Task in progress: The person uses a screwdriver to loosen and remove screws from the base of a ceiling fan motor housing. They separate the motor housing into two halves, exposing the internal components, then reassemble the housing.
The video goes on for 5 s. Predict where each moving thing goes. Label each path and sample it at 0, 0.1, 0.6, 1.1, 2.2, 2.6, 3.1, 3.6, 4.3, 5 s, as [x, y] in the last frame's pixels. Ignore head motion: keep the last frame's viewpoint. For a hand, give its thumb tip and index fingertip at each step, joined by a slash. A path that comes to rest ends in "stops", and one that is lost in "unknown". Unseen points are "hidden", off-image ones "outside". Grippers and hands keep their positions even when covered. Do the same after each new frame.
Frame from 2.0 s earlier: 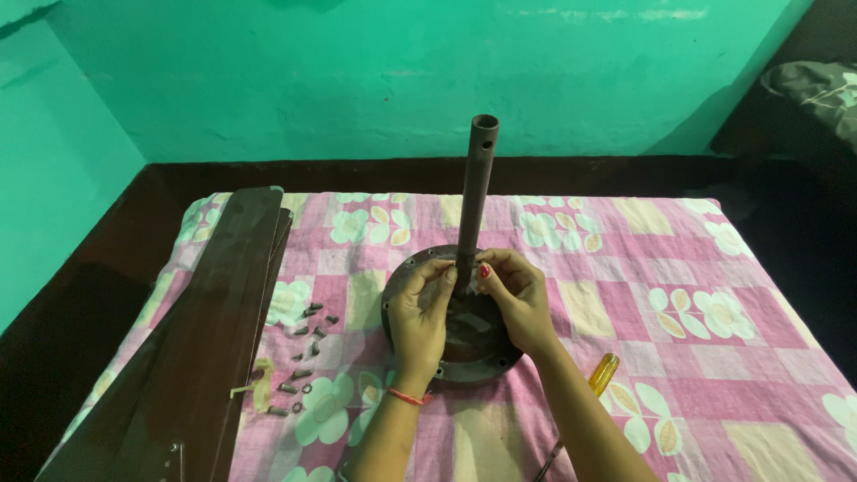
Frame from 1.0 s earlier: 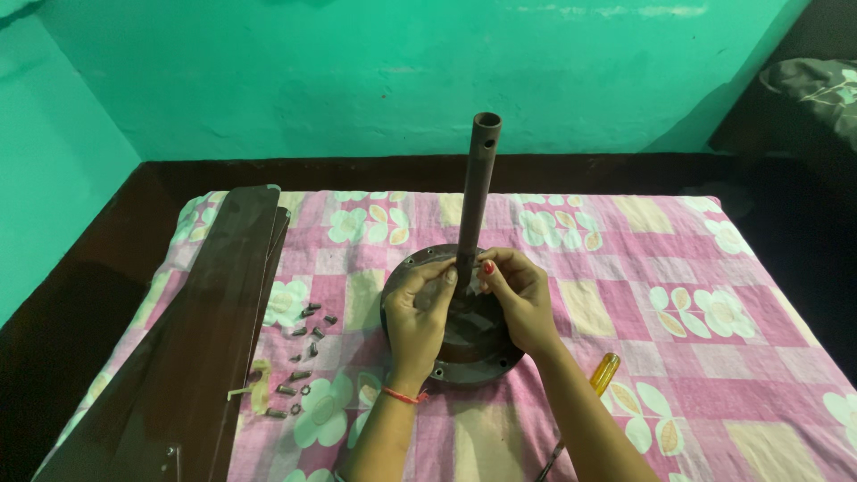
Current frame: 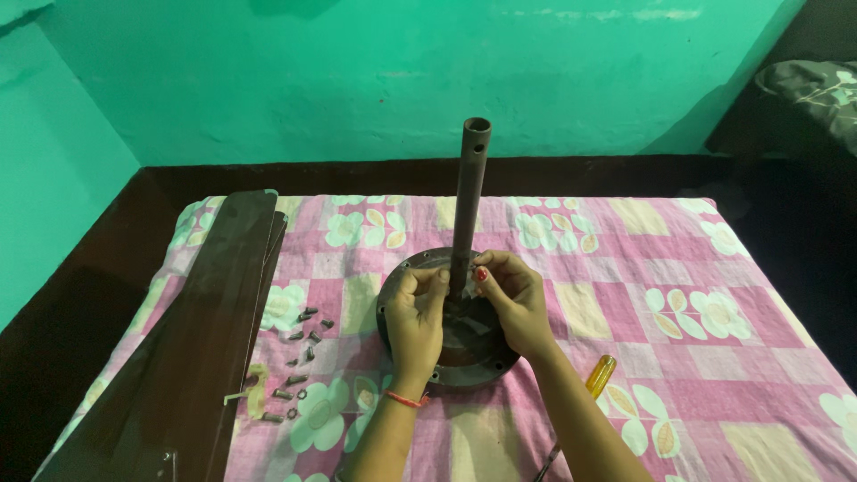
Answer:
long dark bolt: hidden hidden hidden [443, 277] [425, 282] [352, 297] [262, 352] hidden hidden [267, 353]
small metal nut: hidden hidden hidden [472, 277] [473, 282] [437, 314] [308, 340] hidden hidden hidden
left hand: [443, 274]/[447, 275] [442, 273]/[446, 279] [440, 273]/[442, 274] [435, 274]/[441, 271] [415, 291]/[417, 281] [339, 320]/[338, 306] [259, 357]/[253, 351] [259, 359]/[252, 360] [220, 340]/[222, 345] [327, 355]/[324, 348]
right hand: [479, 273]/[475, 265] [478, 273]/[475, 264] [473, 279]/[475, 270] [477, 281]/[475, 270] [480, 295]/[476, 276] [439, 329]/[439, 315] [314, 354]/[306, 340] [271, 332]/[258, 322] [277, 332]/[264, 329] [418, 355]/[405, 344]

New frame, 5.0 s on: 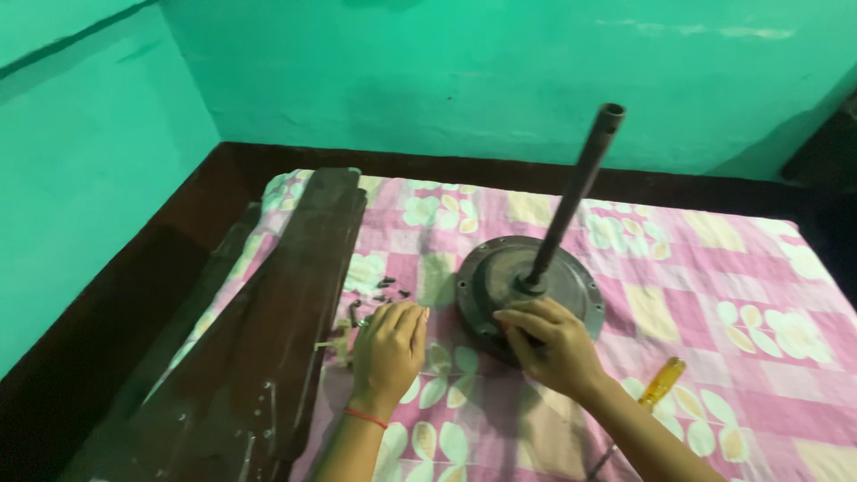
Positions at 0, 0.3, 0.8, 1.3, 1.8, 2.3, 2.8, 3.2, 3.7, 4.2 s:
fan motor top cover with stator and downrod: [529, 291] [529, 291] [529, 291] [526, 291] [531, 290] [550, 284] [637, 291] [630, 296] [679, 299] [687, 297]
round fan motor bottom housing with silver ring: hidden hidden hidden hidden [507, 353] [483, 324] [529, 308] stops
left hand: [424, 314]/[421, 309] [452, 342]/[454, 331] [446, 304]/[447, 302] [447, 294]/[452, 276] [449, 282]/[462, 263] [452, 275]/[474, 257] [460, 278]/[473, 260] [463, 279]/[471, 261] stops
right hand: [510, 326]/[501, 313] [580, 305]/[578, 287] [596, 314]/[588, 282] [585, 285]/[582, 258] [562, 230]/[537, 263] [704, 226]/[622, 254] [807, 274]/[726, 277] [775, 287]/[714, 280] [733, 262]/[698, 266] [769, 299]/[736, 293]

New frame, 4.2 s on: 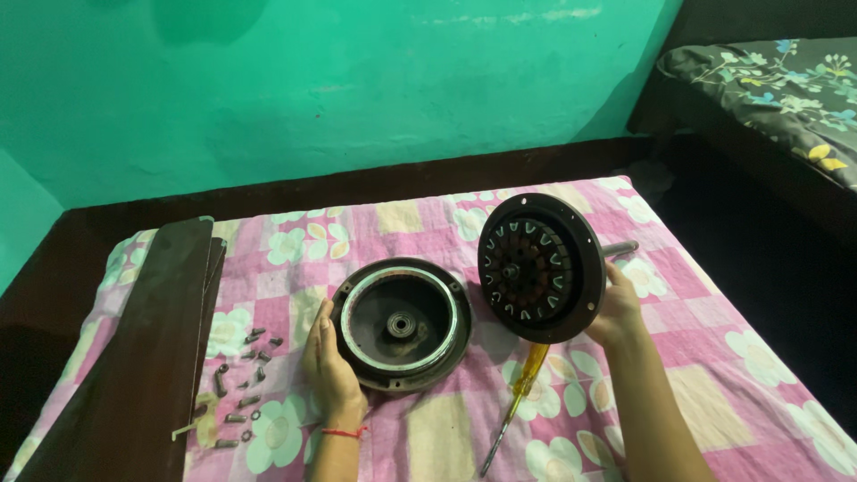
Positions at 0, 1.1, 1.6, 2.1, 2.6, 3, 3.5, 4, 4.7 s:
left hand: [322, 321]/[329, 299] [317, 320]/[327, 299] [332, 331]/[325, 317] [342, 335]/[324, 323] [345, 332]/[320, 320] [373, 331]/[298, 320] [550, 338]/[594, 291] [549, 288]/[602, 266] [569, 344]/[554, 260]
right hand: [599, 253]/[575, 254] [615, 255]/[578, 255] [600, 250]/[627, 211] [530, 313]/[491, 254] [522, 283]/[509, 231] [494, 325]/[564, 241] [643, 259]/[593, 254] [631, 255]/[590, 246] [612, 265]/[580, 275]

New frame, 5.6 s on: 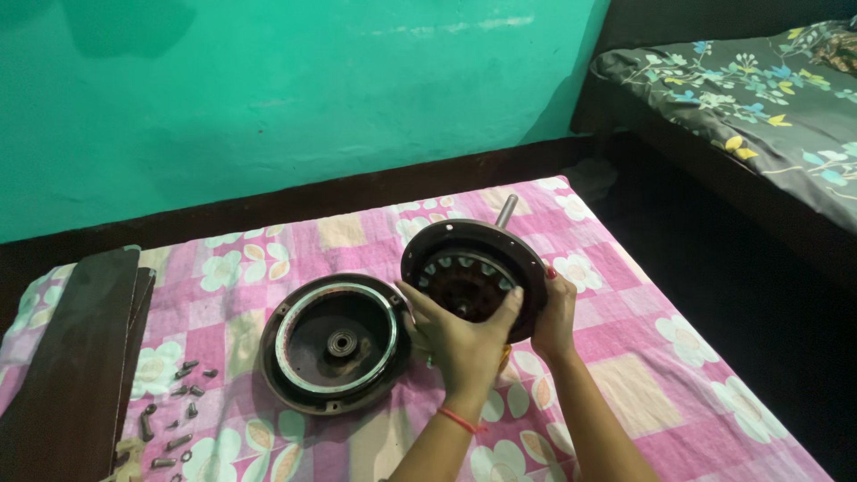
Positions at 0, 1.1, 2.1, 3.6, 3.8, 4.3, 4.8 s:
round fan motor bottom housing with silver ring: [339, 343] [339, 343] [344, 340] [332, 331] [321, 364] [346, 385] [346, 382]
left hand: [521, 293]/[396, 285] [462, 317]/[519, 289] [373, 316]/[306, 288] [225, 373]/[259, 336] [214, 363]/[244, 338] [252, 368]/[265, 332] [253, 353]/[267, 329]
right hand: [552, 270]/[521, 275] [539, 270]/[518, 286] [564, 270]/[531, 265] [451, 307]/[406, 305] [451, 313]/[398, 329] [398, 326]/[385, 333] [403, 329]/[391, 339]

